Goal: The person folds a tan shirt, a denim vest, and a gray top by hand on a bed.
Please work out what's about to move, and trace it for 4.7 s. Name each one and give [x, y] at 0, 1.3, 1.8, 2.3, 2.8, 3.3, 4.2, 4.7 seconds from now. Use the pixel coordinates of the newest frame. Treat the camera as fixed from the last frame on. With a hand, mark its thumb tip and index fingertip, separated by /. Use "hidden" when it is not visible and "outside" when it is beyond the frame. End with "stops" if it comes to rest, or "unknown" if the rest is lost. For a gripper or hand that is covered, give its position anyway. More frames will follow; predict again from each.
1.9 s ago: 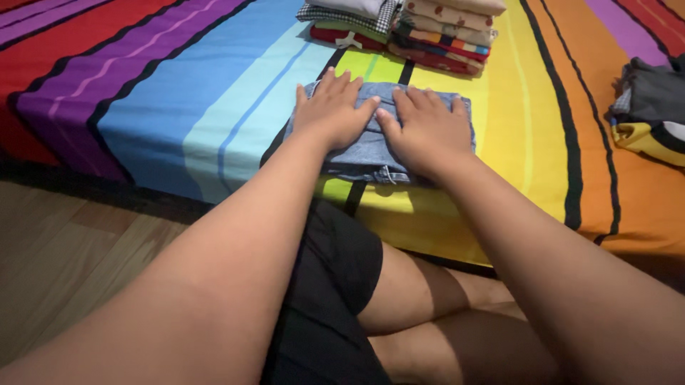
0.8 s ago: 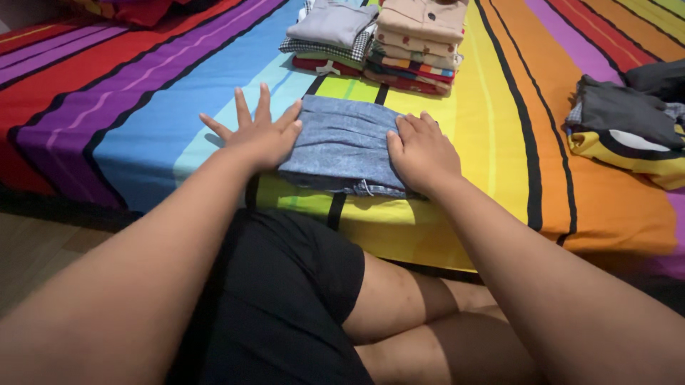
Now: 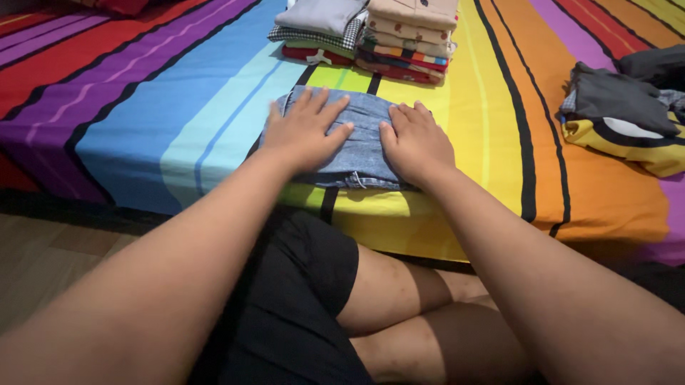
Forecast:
blue denim vest: [351, 139] [356, 117] [254, 138] [362, 209] [441, 244] [490, 135] outside outside
left hand: [350, 127]/[345, 95] [243, 64]/[294, 104] [147, 59]/[269, 62] [283, 129]/[330, 121] [382, 147]/[410, 156] [390, 205]/[391, 188] [356, 148]/[340, 120] [350, 147]/[344, 119]
right hand: [385, 126]/[394, 109] [409, 90]/[420, 72] [326, 191]/[287, 174] [450, 187]/[481, 119] [528, 160]/[489, 176] [576, 59]/[536, 60] outside outside

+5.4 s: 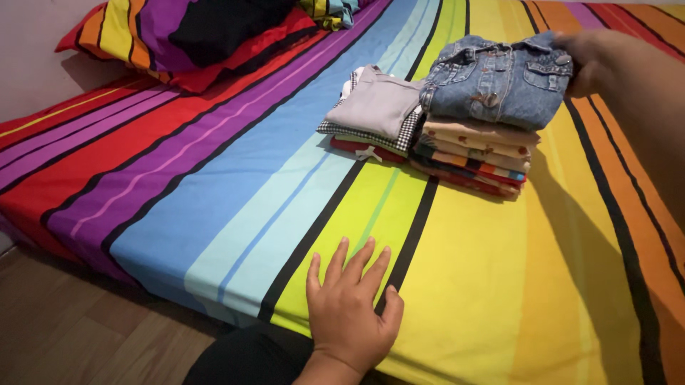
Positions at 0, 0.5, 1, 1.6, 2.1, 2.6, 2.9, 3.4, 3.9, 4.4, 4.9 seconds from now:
blue denim vest: [498, 81] [482, 94] stops
dark gray sleeveless top: outside outside outside outside outside outside outside outside outside outside [500, 257]
left hand: [391, 291]/[386, 251] [390, 291]/[386, 252] [390, 288]/[385, 249] [389, 291]/[384, 251] [386, 297]/[379, 255] [379, 302]/[375, 263] [376, 307]/[374, 267] [409, 344]/[416, 306] outside outside/[473, 361] [444, 249]/[442, 209]
right hand: [553, 35]/[538, 47] [550, 20]/[548, 42] [436, 94]/[452, 64] [449, 66]/[463, 48] [586, 203]/[614, 163] outside outside outside [649, 302]/[574, 311] [610, 345]/[552, 349] [607, 217]/[559, 201]

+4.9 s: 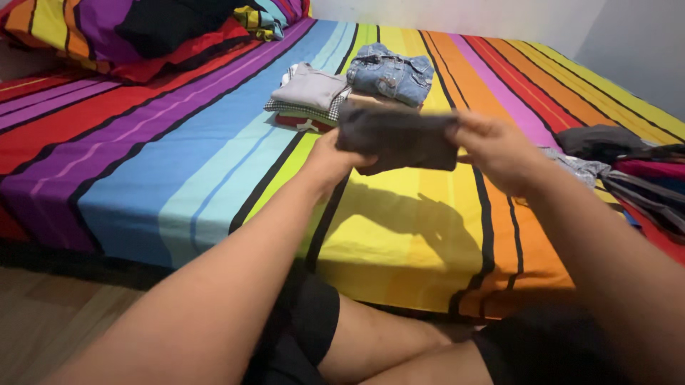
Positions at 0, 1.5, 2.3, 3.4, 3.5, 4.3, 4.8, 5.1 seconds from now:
dark gray sleeveless top: [398, 139] [392, 215] [392, 215] [392, 215] [392, 215] [392, 215] [392, 215] [389, 208]
left hand: [373, 165]/[370, 142] [390, 211]/[388, 188] [373, 201]/[371, 175] [353, 189]/[353, 170] stops
right hand: [454, 125]/[434, 125] [423, 204]/[434, 185] [406, 212]/[415, 191] [428, 232]/[446, 205] [431, 219]/[454, 197] [410, 231]/[426, 201] [431, 217]/[459, 208] [418, 208]/[427, 218]

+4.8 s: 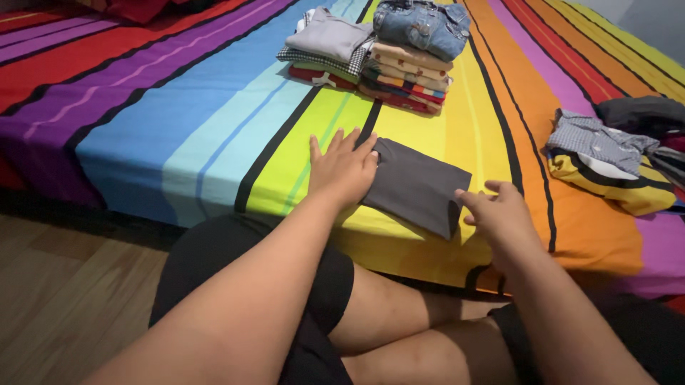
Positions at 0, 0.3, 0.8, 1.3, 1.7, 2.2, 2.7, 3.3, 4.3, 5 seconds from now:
dark gray sleeveless top: [412, 185] [412, 181] [404, 181] [447, 220] [408, 202] [433, 199] [436, 38] [410, 175] [447, 25] [422, 158]
left hand: [372, 156]/[372, 135] [372, 154]/[370, 132] [346, 152]/[403, 187] [417, 184]/[463, 188] [306, 171]/[350, 140] [329, 137]/[323, 135] unknown
right hand: [458, 193]/[488, 185] [445, 182]/[452, 193] [431, 219]/[422, 201] [476, 202]/[487, 191] [539, 220]/[514, 212] [572, 185]/[560, 194] [608, 40]/[599, 28] [508, 226]/[504, 216] [593, 8]/[583, 11] [505, 211]/[509, 205]

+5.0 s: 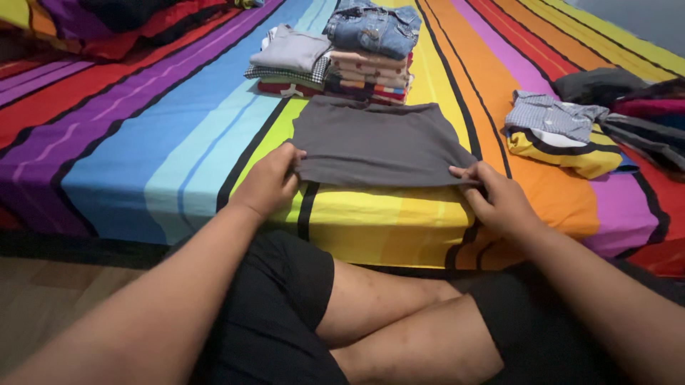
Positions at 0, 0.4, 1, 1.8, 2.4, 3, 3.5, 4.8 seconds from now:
left hand: [298, 175]/[298, 158] [293, 177]/[292, 167] [287, 177]/[287, 172] [281, 175]/[282, 169] [293, 151]/[282, 145] [296, 145]/[283, 137] [301, 155]/[286, 156] [297, 164]/[297, 150]
right hand: [466, 185]/[469, 179] [466, 195]/[472, 188] [471, 192]/[476, 188] [467, 196]/[466, 191] [459, 156]/[462, 156] [453, 150]/[464, 152] [456, 155]/[472, 145] [366, 140]/[373, 138]

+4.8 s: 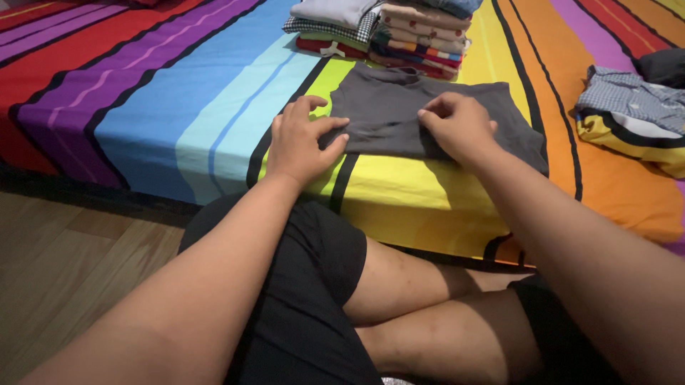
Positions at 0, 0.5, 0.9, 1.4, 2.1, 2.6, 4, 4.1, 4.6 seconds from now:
dark gray sleeveless top: [423, 118] [434, 119] [434, 119] [434, 119] [433, 115] [436, 118] [435, 109] [435, 109] [436, 117]
left hand: [342, 140]/[344, 123] [344, 132]/[325, 112] [339, 126]/[326, 112] [326, 103]/[321, 111] [370, 61]/[365, 71] [364, 76]/[361, 72] [365, 56]/[366, 58] [363, 58]/[363, 57] [357, 72]/[355, 65]
right hand: [420, 118]/[427, 116] [469, 150]/[476, 120] [529, 145]/[535, 128] [549, 105]/[546, 99] [524, 76]/[517, 80] [510, 91]/[515, 88] [520, 79]/[512, 82] [525, 77]/[514, 82] [530, 90]/[519, 95]

